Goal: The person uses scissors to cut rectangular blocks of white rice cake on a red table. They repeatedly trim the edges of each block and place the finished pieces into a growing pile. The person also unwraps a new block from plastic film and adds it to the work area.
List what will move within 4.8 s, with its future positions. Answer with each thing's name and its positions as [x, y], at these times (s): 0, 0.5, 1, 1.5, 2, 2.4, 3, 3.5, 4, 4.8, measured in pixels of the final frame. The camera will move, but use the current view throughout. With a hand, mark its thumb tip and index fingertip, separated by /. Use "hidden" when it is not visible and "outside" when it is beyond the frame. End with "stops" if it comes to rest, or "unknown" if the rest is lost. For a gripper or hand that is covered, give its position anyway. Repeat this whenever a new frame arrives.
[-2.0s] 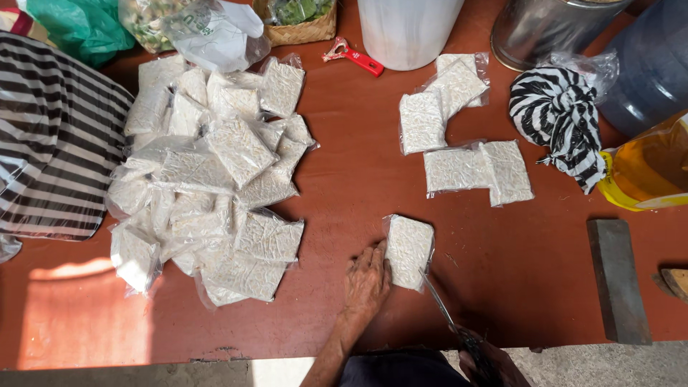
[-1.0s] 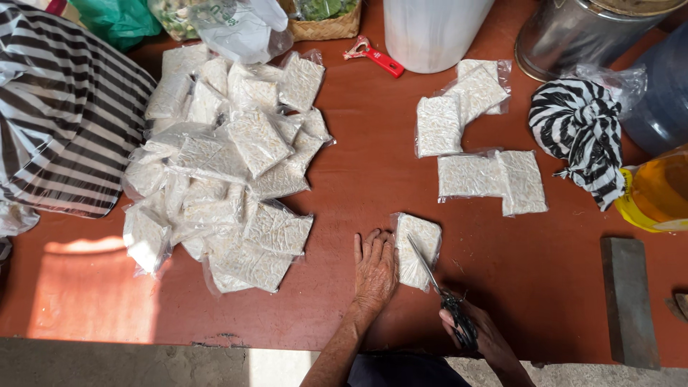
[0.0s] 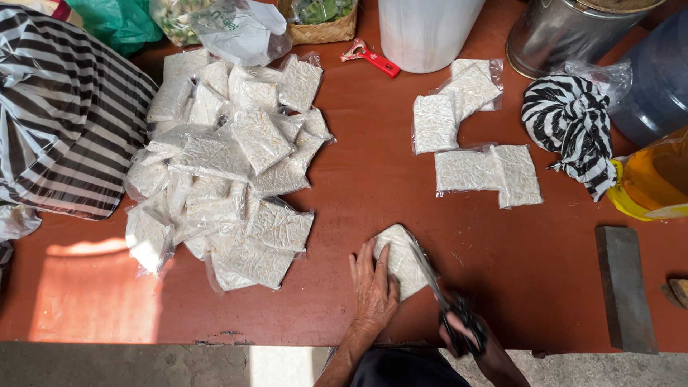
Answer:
black-handled scissors: [443, 300] [424, 272] [408, 249] [476, 293] [467, 237] [450, 312] [447, 304] [425, 225] [444, 309] [426, 268]
wrapped white rectangular block: [401, 261] [406, 267] [400, 260] [363, 247] [306, 208] stops
wrapped white rectangular block: [466, 170] [466, 170] [466, 170] [466, 170] [443, 193] [425, 235] [417, 236] [414, 237] [406, 261] [411, 266]
left hand: [390, 277]/[385, 245] [396, 258]/[385, 232] [393, 257]/[386, 234] [315, 223]/[318, 215] [344, 234]/[349, 215] [402, 246]/[396, 222] [401, 245]/[392, 223] [398, 248]/[389, 226] [396, 261]/[386, 230] [405, 259]/[399, 237]
right hand: [452, 311]/[448, 334] [431, 279]/[430, 302] [417, 253]/[404, 262] [480, 290]/[459, 279] [457, 240]/[462, 216] [456, 329]/[450, 316] [444, 317]/[441, 305] [423, 236]/[422, 233] [450, 327]/[442, 317] [434, 270]/[414, 269]

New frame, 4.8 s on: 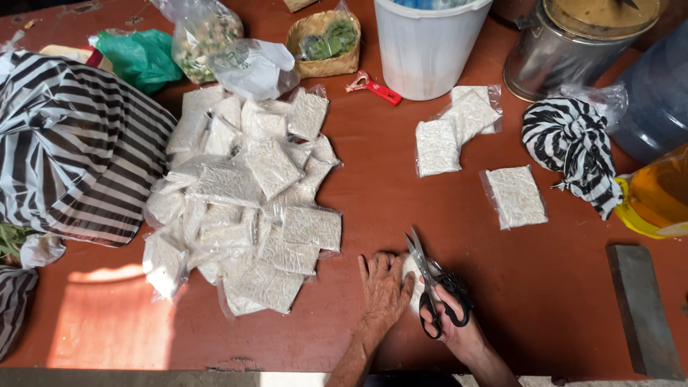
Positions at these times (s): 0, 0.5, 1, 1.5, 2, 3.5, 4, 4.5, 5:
black-handled scissors: [430, 283] [451, 271] [504, 269] [486, 259] [483, 296] [473, 285] [471, 230] [510, 140] [479, 184]
wrapped white rectangular block: [416, 282] [432, 324] [268, 199] stops
wrapped white rectangular block: [515, 197] [515, 197] [515, 197] [446, 220] [435, 229] [446, 249] [447, 259] [338, 168] [335, 176]
wrapped white rectangular block: [437, 146] [437, 146] [437, 146] [437, 146] [437, 146] [437, 146] [437, 146] [437, 146] [411, 201]
wrapped white rectangular block: [470, 116] [470, 116] [470, 116] [470, 116] [470, 116] [470, 116] [470, 116] [470, 116] [456, 154]
white rectangular block: [474, 97] [474, 97] [474, 97] [474, 97] [474, 97] [474, 97] [474, 97] [474, 97] [454, 134]
left hand: [409, 273]/[403, 252] [418, 295]/[418, 289] [240, 199]/[230, 188] [426, 232]/[428, 214] [420, 237]/[410, 217] [430, 246]/[414, 222] [421, 242]/[418, 232] [335, 179]/[323, 164] [407, 201]/[386, 187]
right hand: [438, 284]/[419, 284] [463, 282]/[440, 273] [519, 272]/[497, 281] [487, 274]/[494, 254] [492, 318]/[485, 305] [482, 293]/[476, 301] [483, 236]/[466, 240] [503, 145]/[504, 137] [487, 196]/[486, 173]

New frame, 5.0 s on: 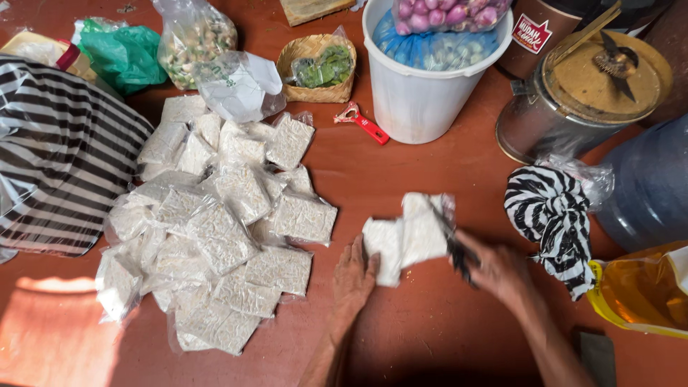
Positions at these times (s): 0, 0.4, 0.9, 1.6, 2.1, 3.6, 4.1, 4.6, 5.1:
black-handled scissors: [454, 245] [460, 321] [436, 274] [442, 381] [407, 327] [393, 307] [463, 314] [476, 259] [460, 351]
wrapped white rectangular block: [383, 250] [369, 282] [401, 305] [396, 319] [396, 319] [388, 327] [360, 279] [292, 229] [292, 229]
wrapped white rectangular block: [423, 236] [412, 289] [412, 289] [412, 289] [412, 289] [412, 289] [412, 289] [427, 250] [405, 336]
white rectangular block: [426, 210] [433, 262] stops
left hand: [376, 254]/[358, 234] [369, 274]/[352, 249] [387, 326]/[394, 315] [381, 328]/[369, 300] [380, 328]/[369, 302] [378, 325]/[371, 294] [321, 258]/[329, 255] [403, 237]/[397, 221] [388, 314]/[382, 287]
right hand: [459, 261]/[462, 234] [454, 337]/[455, 310] [438, 291]/[439, 272] outside/[445, 379] [402, 341]/[401, 317] [401, 311]/[392, 322] [466, 322]/[453, 320] [470, 270]/[470, 263] [457, 375]/[455, 348]

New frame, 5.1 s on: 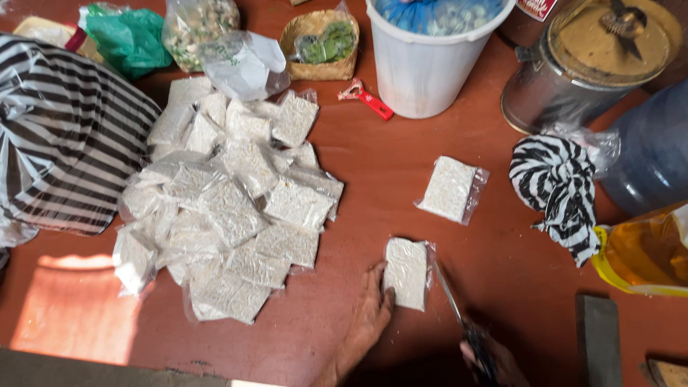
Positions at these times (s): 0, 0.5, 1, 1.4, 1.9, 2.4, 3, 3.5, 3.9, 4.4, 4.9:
black-handled scissors: [464, 325] [449, 352] [454, 360] [434, 323] [437, 328] [413, 284] [437, 347] [424, 333] [420, 332] [428, 350] [412, 289]
wrapped white rectangular block: [406, 273] [404, 290] [407, 291] [410, 288] [407, 288] [407, 285] [404, 315] [405, 304] [409, 299] [411, 304] [403, 316]
left hand: [392, 287]/[387, 261] [392, 294]/[382, 269] [392, 295]/[383, 270] [392, 292]/[384, 269] [391, 291]/[384, 267] [391, 294]/[383, 268] [391, 308]/[378, 273] [388, 300]/[383, 267] [391, 284]/[387, 266] [390, 282]/[386, 268] [396, 285]/[393, 273]
right hand: [462, 347]/[460, 323] [455, 375]/[454, 357] outside/[458, 361] [428, 337]/[428, 313] [438, 347]/[435, 340] [409, 298]/[407, 292] [442, 368]/[434, 347] [429, 352]/[422, 355] [421, 343]/[416, 344] [434, 373]/[428, 353] [421, 299]/[408, 311]

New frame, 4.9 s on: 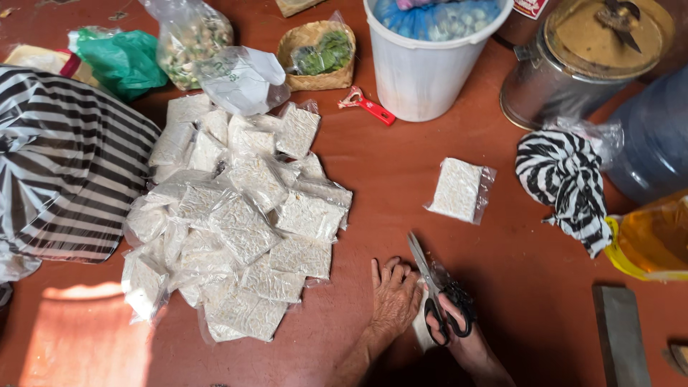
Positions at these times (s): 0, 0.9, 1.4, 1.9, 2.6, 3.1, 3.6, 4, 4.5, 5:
black-handled scissors: [435, 289] [472, 272] [470, 325] [471, 316] [470, 330] [448, 284] [428, 256] [522, 265] [557, 263] [557, 263]
wrapped white rectangular block: [429, 317] [334, 239] stops
white rectangular block: [458, 190] [436, 259] [432, 265] [435, 265] [430, 277] [429, 277] [429, 285] [438, 286] [441, 293] [436, 297]
left hand: [419, 286]/[415, 274] [414, 268]/[404, 245] [414, 266]/[406, 243] [414, 265]/[407, 244] [413, 285]/[398, 251] [416, 273]/[404, 247] [416, 278]/[407, 251] [412, 262]/[407, 252] [429, 261]/[426, 262] [430, 303]/[431, 282]
right hand: [446, 298]/[432, 311] [472, 285]/[471, 266] [481, 348]/[476, 328] [477, 326]/[475, 318] [473, 314]/[465, 313] [451, 296]/[439, 297] [439, 252]/[425, 259] [525, 294]/[532, 267] [455, 277]/[456, 260] [466, 283]/[462, 282]

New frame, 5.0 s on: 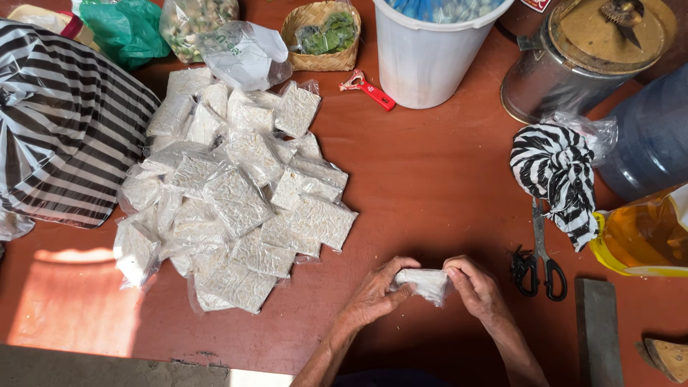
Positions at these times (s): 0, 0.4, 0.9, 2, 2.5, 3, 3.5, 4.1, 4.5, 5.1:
white rectangular block: [421, 283] [423, 302] [414, 317] [419, 309] [386, 305] [378, 301] [386, 299] [371, 304] [394, 329] [409, 292]
clear plastic wrapper: [426, 289] [434, 314] [423, 331] [423, 318] [395, 304] [385, 306] [398, 313] [456, 320] [459, 341] [459, 341]
left hand: [414, 286]/[417, 266] [417, 298]/[425, 286] [419, 290]/[423, 289] [419, 289]/[424, 286] [389, 304]/[375, 268] [365, 302]/[369, 294] [372, 313]/[367, 300] [350, 311]/[357, 299] [374, 331]/[374, 317] [318, 261]/[326, 252]
right hand: [452, 270]/[447, 270] [444, 290]/[435, 285] [432, 289]/[435, 290] [434, 287]/[432, 294] [398, 298]/[403, 292] [402, 319]/[406, 318] [418, 301]/[422, 287] [485, 299]/[483, 295] [454, 310]/[447, 289] [419, 286]/[412, 277]

